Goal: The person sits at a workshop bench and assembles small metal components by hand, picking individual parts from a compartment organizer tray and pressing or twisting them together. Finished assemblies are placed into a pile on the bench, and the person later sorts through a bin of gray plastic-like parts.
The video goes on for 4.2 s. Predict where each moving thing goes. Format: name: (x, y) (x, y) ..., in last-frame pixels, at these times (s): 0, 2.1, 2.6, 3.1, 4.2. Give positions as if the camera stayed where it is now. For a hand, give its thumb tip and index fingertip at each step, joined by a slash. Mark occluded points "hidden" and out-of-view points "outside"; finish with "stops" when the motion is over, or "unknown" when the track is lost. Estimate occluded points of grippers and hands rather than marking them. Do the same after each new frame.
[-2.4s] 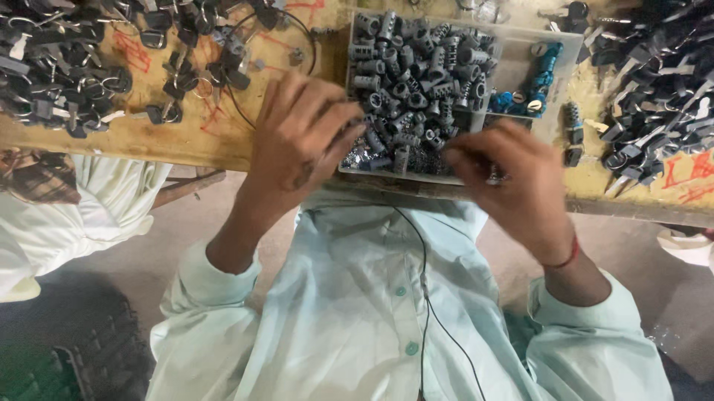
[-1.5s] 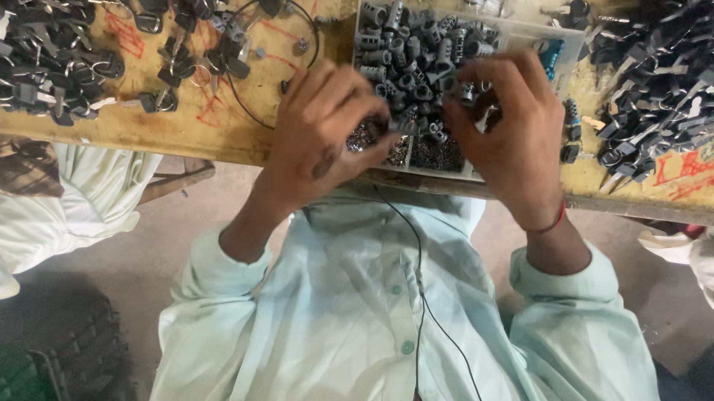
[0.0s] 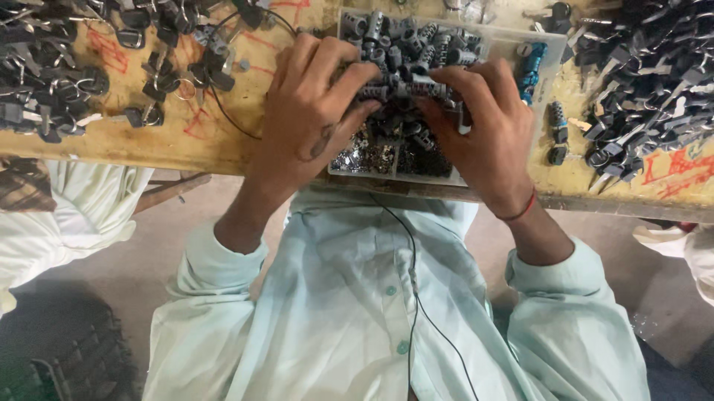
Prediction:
handful of gray lock cylinders: hidden hidden hidden outside (437, 70)

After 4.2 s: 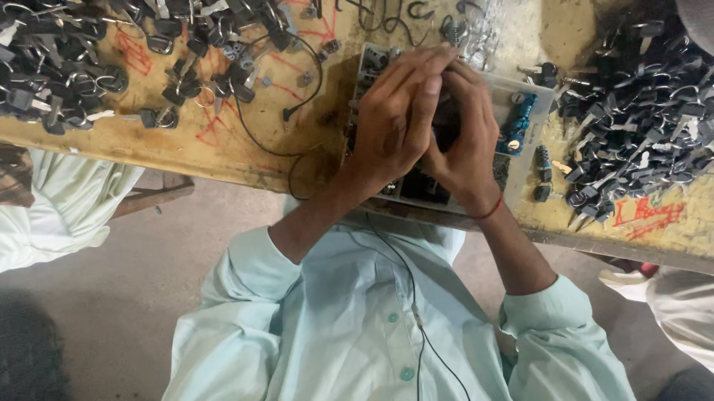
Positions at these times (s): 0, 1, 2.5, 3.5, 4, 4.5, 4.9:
left hand: (427, 80)/(447, 52) (301, 115)/(302, 80) (334, 41)/(342, 34) unknown
right hand: (422, 112)/(441, 74) (451, 26)/(457, 14) unknown

